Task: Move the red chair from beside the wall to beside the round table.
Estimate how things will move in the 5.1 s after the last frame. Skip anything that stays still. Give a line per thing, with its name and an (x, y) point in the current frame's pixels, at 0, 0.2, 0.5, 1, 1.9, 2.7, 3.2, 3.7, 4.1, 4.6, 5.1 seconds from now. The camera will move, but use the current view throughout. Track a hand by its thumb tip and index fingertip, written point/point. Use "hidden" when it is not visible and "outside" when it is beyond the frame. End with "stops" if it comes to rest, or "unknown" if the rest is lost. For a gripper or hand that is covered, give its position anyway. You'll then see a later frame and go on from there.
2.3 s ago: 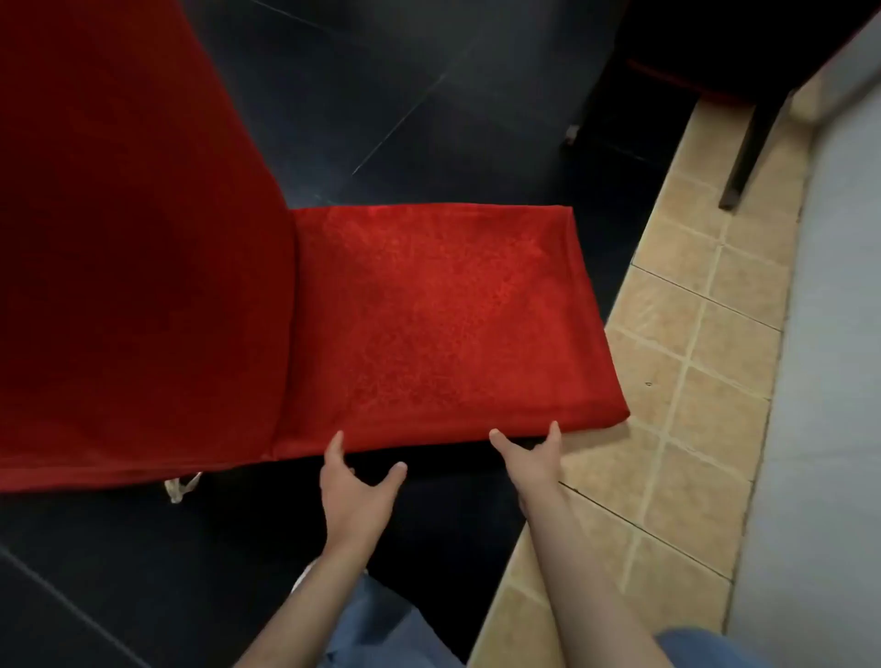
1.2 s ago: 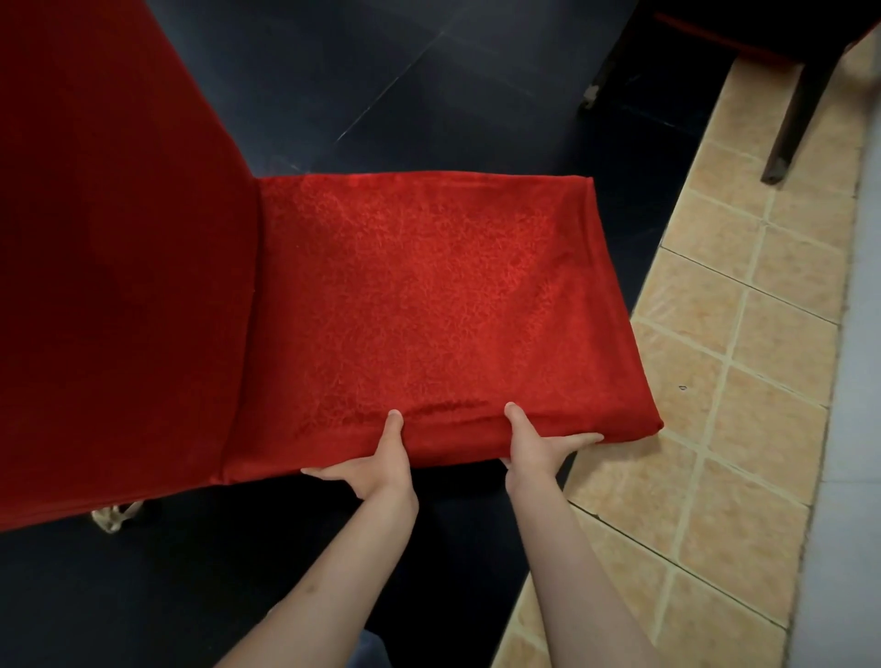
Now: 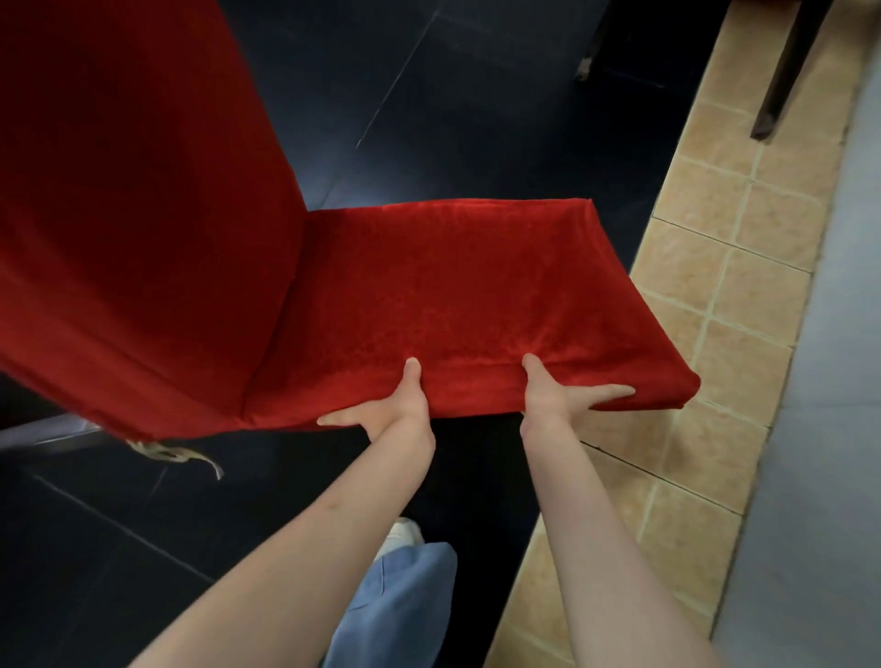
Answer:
red fabric-covered chair: (275, 303) (266, 271) (250, 229) (230, 109) outside outside outside outside outside outside outside
left hand: (409, 353)/(350, 407) (404, 327)/(321, 398) (401, 307)/(324, 377) (395, 205)/(301, 288) (373, 54)/(243, 112) (368, 20)/(237, 74) (522, 33)/(476, 4) (557, 82)/(534, 45) (538, 62)/(520, 37) outside outside
right hand: (523, 352)/(623, 391) (527, 327)/(636, 366) (525, 309)/(645, 343) (522, 203)/(660, 206) (510, 45)/(621, 48) (509, 3)/(614, 26) (634, 26)/(652, 6) (667, 98)/(643, 52) (681, 66)/(660, 49) outside outside

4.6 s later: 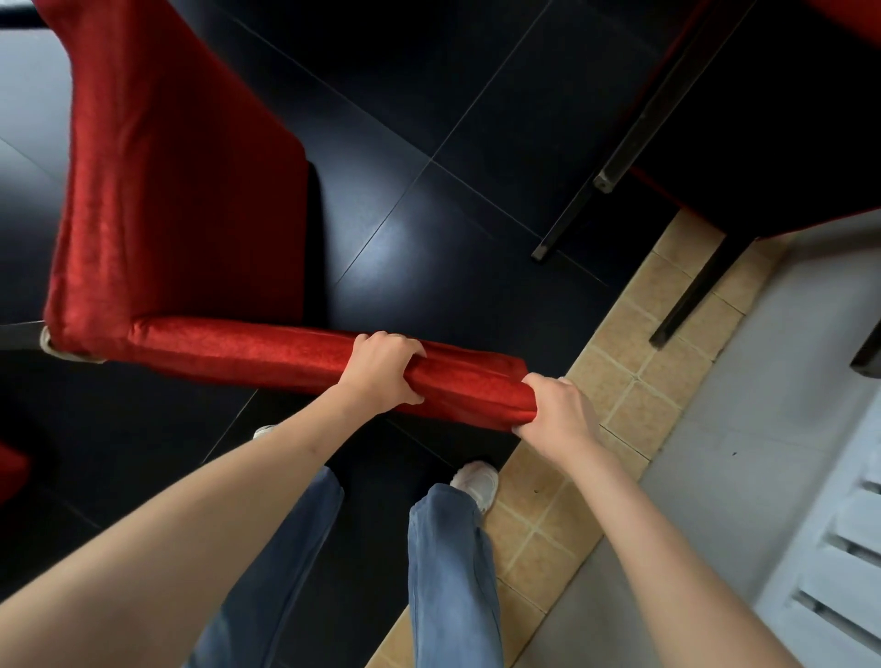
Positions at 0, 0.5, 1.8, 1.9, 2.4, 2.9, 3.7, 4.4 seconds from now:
red fabric-covered chair: (220, 303) (172, 266) outside outside outside hidden hidden hidden
left hand: (423, 396)/(422, 347) (425, 350)/(415, 295) (34, 171)/outside (15, 183)/outside outside unknown
right hand: (511, 422)/(518, 383) (552, 367)/(553, 309) unknown

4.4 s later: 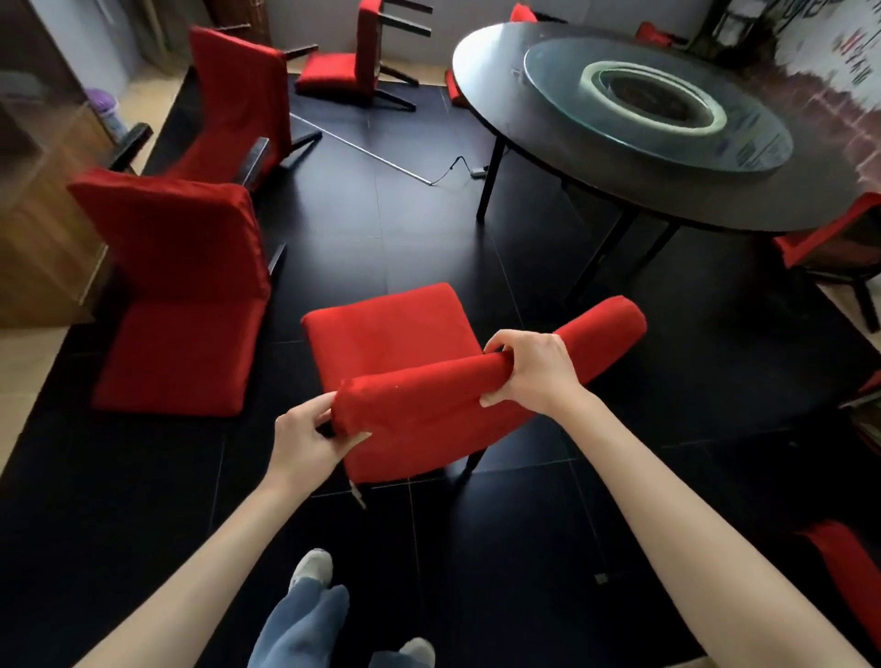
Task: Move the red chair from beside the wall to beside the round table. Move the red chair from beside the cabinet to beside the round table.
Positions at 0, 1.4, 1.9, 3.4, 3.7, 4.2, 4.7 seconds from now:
red fabric-covered chair: (420, 393) (446, 407) stops
left hand: (373, 433)/(363, 405) (211, 461)/(192, 402) (27, 421)/(18, 368) (1, 149)/outside (18, 126)/outside outside outside
right hand: (475, 401)/(484, 355) (301, 421)/(316, 358) (139, 379)/(164, 332) (71, 151)/(86, 140) (91, 127)/(105, 120) (71, 110)/(93, 103) (45, 129)/(83, 123)

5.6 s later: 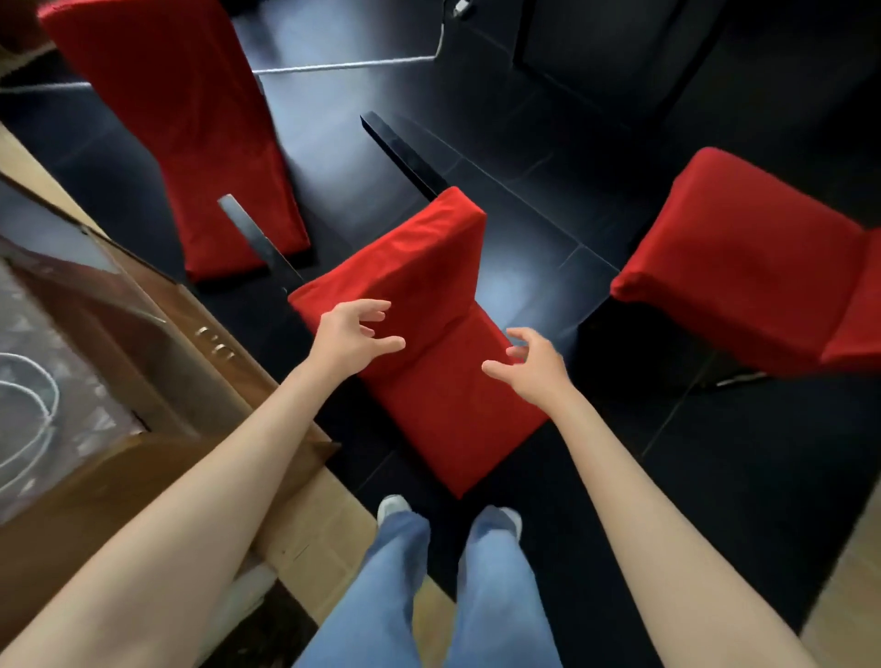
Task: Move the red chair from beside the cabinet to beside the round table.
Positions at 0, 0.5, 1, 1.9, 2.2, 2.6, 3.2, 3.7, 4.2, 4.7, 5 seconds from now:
red fabric-covered chair: (429, 344) (429, 344) (429, 344) (429, 344) (423, 354) (423, 355) (426, 354) (429, 350) (435, 340) (450, 320) (468, 305)
left hand: (405, 343)/(390, 303) (418, 404)/(408, 371) (416, 435)/(410, 409) (434, 442)/(400, 419) (438, 442)/(400, 422) (439, 441)/(400, 422) (446, 438)/(407, 419) (454, 433)/(412, 414) (470, 421)/(427, 397) (494, 402)/(452, 369) (510, 388)/(472, 349)
right hand: (481, 361)/(505, 330) (482, 437)/(510, 413) (448, 457)/(475, 442) (447, 467)/(481, 476) (446, 467)/(483, 476) (446, 468)/(486, 473) (455, 465)/(493, 470) (463, 460)/(498, 469) (480, 447)/(508, 463) (506, 434)/(531, 449) (520, 430)/(548, 431)

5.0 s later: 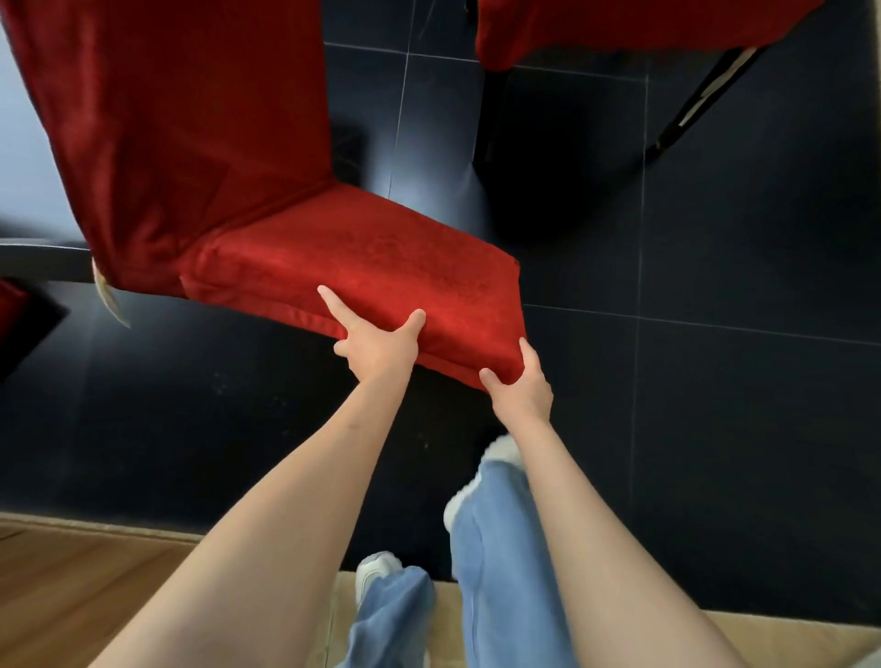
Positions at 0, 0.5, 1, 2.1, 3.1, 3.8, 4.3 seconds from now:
red fabric-covered chair: (262, 220) (277, 137) (294, 84) (302, 54) (306, 50) (303, 50) (301, 12)
left hand: (423, 311)/(317, 290) (444, 201)/(338, 179) (459, 124)/(362, 98) (447, 126)/(373, 88) (455, 200)/(494, 114) (456, 184)/(472, 138) (475, 127)/(482, 90)
right hand: (482, 363)/(523, 334) (509, 270)/(541, 248) (526, 192)/(552, 186) (518, 185)/(554, 183) (513, 218)/(550, 173) (510, 197)/(544, 177) (547, 148)/(559, 122)

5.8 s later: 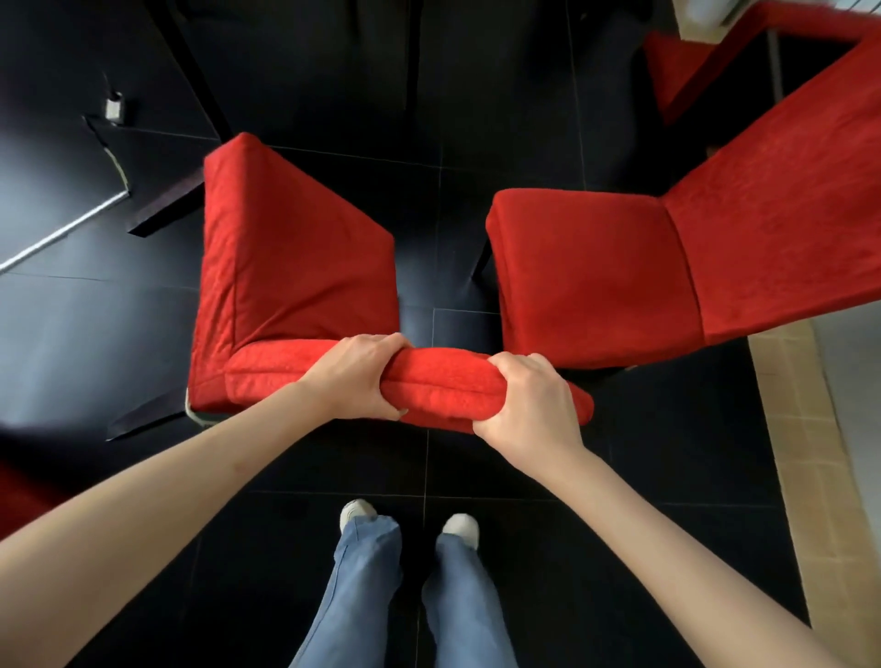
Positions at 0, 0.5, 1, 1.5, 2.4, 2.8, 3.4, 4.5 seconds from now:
red fabric-covered chair: (310, 331) (323, 332) (292, 343) (201, 344) (42, 346) (41, 325) (101, 356) (246, 413)
left hand: (405, 409)/(407, 355) (372, 415)/(373, 363) (314, 424)/(320, 360) (174, 442)/(178, 347) outside outside (33, 498)/outside (276, 573)/(183, 528)
right hand: (482, 411)/(485, 374) (483, 446)/(494, 374) (427, 451)/(438, 378) (352, 463)/(363, 385) (276, 457)/(277, 376) (270, 361)/(254, 275) (302, 302)/(242, 228) (412, 368)/(354, 316)

